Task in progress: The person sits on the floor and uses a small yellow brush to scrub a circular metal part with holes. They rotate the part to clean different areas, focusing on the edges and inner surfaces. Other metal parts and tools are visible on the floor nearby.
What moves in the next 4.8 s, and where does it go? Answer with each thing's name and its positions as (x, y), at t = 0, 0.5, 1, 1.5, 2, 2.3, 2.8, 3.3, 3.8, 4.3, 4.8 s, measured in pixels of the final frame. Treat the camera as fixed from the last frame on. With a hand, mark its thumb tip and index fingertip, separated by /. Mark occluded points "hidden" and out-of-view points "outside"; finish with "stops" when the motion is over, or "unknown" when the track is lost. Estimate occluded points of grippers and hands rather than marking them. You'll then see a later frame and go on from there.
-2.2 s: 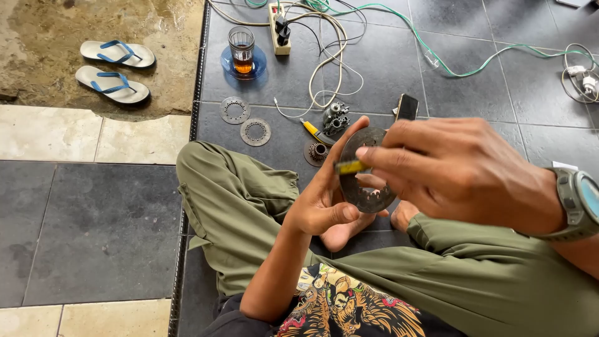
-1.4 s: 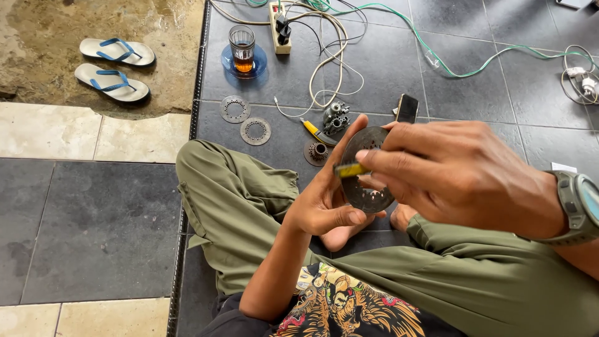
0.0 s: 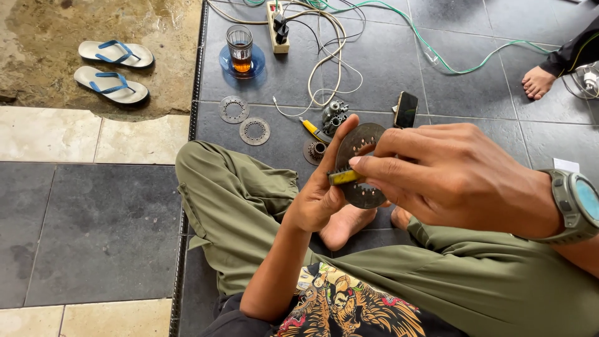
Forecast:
dark metal clutch disc with inner teeth: (365, 164) (366, 170) (366, 172) (367, 172) (364, 170) (364, 167) (371, 167) (372, 167) (376, 170) (371, 164) (372, 165)
small yellow wire brush: (346, 176) (352, 160) (346, 172) (350, 165) (349, 171) (346, 176) (364, 158) (360, 172) (364, 157) (359, 169) (363, 153)
left hand: (337, 191)/(353, 122) (341, 197)/(357, 121) (347, 206)/(365, 123) (350, 209)/(364, 123) (354, 211)/(356, 120) (361, 211)/(357, 120) (357, 206)/(361, 121) (354, 202)/(363, 123) (359, 208)/(370, 121) (361, 204)/(363, 118) (353, 197)/(364, 120)
right hand: (376, 181)/(358, 166) (377, 166)/(364, 153) (380, 175)/(359, 162) (379, 167)/(361, 157) (378, 176)/(359, 161) (374, 181)/(358, 167) (393, 162)/(376, 148) (388, 177)/(371, 162) (392, 162)/(376, 148) (385, 176)/(372, 160) (389, 159)/(374, 145)

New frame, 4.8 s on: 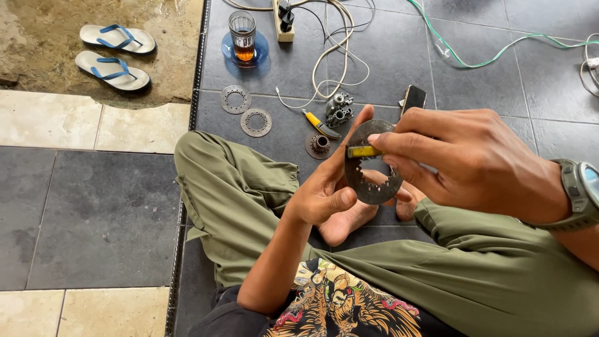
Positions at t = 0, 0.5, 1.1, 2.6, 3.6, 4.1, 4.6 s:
dark metal clutch disc with inner teeth: (373, 163) (375, 163) (374, 162) (370, 161) (342, 155) (344, 157) (345, 159)
small yellow wire brush: (365, 151) (361, 166) (361, 160) (365, 141) (333, 138) (337, 133) (338, 138)
left hand: (352, 197)/(368, 115) (359, 200)/(366, 113) (357, 199)/(369, 111) (350, 198)/(366, 116) (325, 200)/(332, 105) (299, 186)/(335, 104) (319, 189)/(345, 106)
right hand: (391, 158)/(377, 143) (388, 173)/(372, 158) (384, 169)/(371, 151) (391, 146)/(376, 136) (359, 143)/(344, 129) (365, 135)/(349, 122) (366, 142)/(349, 128)

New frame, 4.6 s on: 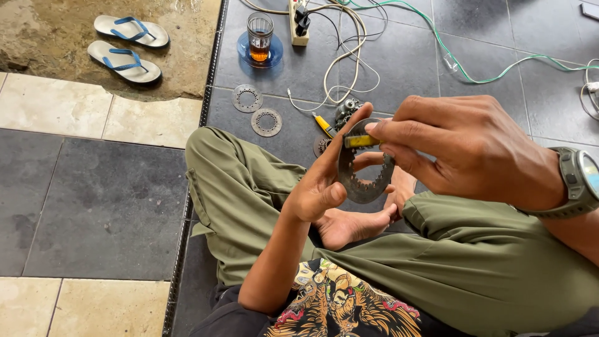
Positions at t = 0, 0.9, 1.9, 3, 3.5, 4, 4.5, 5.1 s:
dark metal clutch disc with inner teeth: (366, 161) (367, 159) (365, 168) (365, 164) (363, 165) (367, 166) (349, 150) (338, 149)
small yellow wire brush: (362, 140) (356, 143) (352, 167) (356, 164) (360, 142) (361, 155) (387, 111) (377, 140)
left hand: (342, 188)/(366, 111) (355, 205)/(357, 112) (358, 218)/(361, 116) (363, 214)/(361, 114) (358, 212)/(355, 115) (363, 213)/(365, 115) (364, 185)/(337, 98) (349, 186)/(338, 108)
right hand: (390, 145)/(374, 131) (385, 147)/(369, 135) (387, 169)/(364, 156) (394, 170)/(376, 160) (397, 149)/(381, 143) (402, 157)/(382, 155) (413, 119)/(403, 111) (397, 141)/(383, 137)

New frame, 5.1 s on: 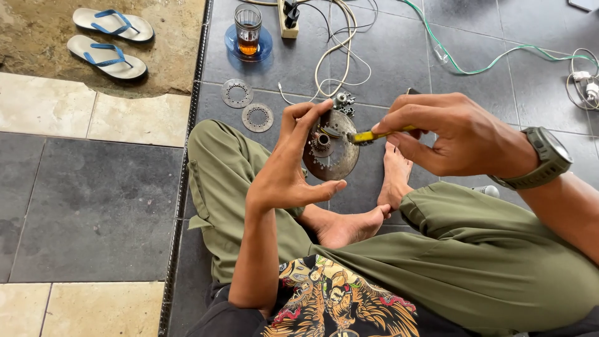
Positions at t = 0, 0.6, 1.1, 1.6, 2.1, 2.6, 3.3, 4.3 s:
dark metal clutch disc with inner teeth: (330, 146) (327, 150) (328, 161) (330, 166) stops
small yellow wire brush: (371, 136) (368, 145) (365, 166) (368, 155) (364, 168) (368, 155) (366, 168) (367, 162)
left hand: (343, 184)/(331, 104) (336, 192)/(332, 110) (327, 201)/(343, 124) (328, 204)/(349, 131) (327, 205)/(350, 131) (330, 205)/(348, 128) (330, 206)/(346, 128) (334, 201)/(348, 134)
right hand: (391, 137)/(377, 133) (389, 140)/(378, 140) (387, 151)/(372, 158) (387, 141)/(376, 148) (386, 153)/(369, 160) (389, 141)/(377, 147) (392, 151)/(374, 161) (390, 148)/(375, 152)

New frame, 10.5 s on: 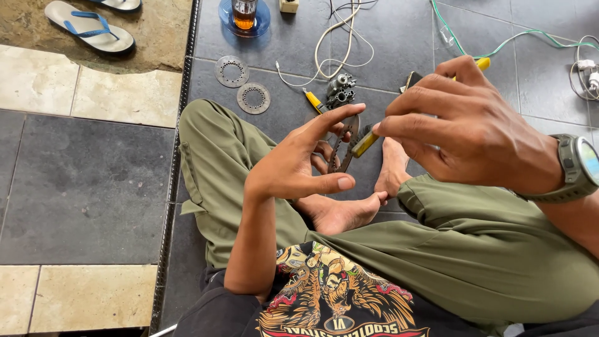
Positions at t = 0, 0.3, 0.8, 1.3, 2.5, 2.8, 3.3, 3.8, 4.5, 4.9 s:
small yellow wire brush: (368, 141) (369, 139) (374, 125) (369, 139) (366, 145) (366, 146) (368, 138) (369, 132) (371, 138) (369, 143)
left hand: (352, 183)/(360, 108) (353, 189)/(360, 106) (353, 187)/(358, 106) (356, 182)/(358, 101) (357, 184)/(353, 99) stops
right hand: (396, 127)/(379, 133) (397, 124)/(382, 129) (402, 114)/(386, 117) (401, 124)/(381, 129) (398, 129)/(377, 139) (398, 131)/(377, 139) (398, 130)/(380, 131) (392, 129)/(380, 125) (397, 133)/(380, 132) (397, 136)/(378, 136)

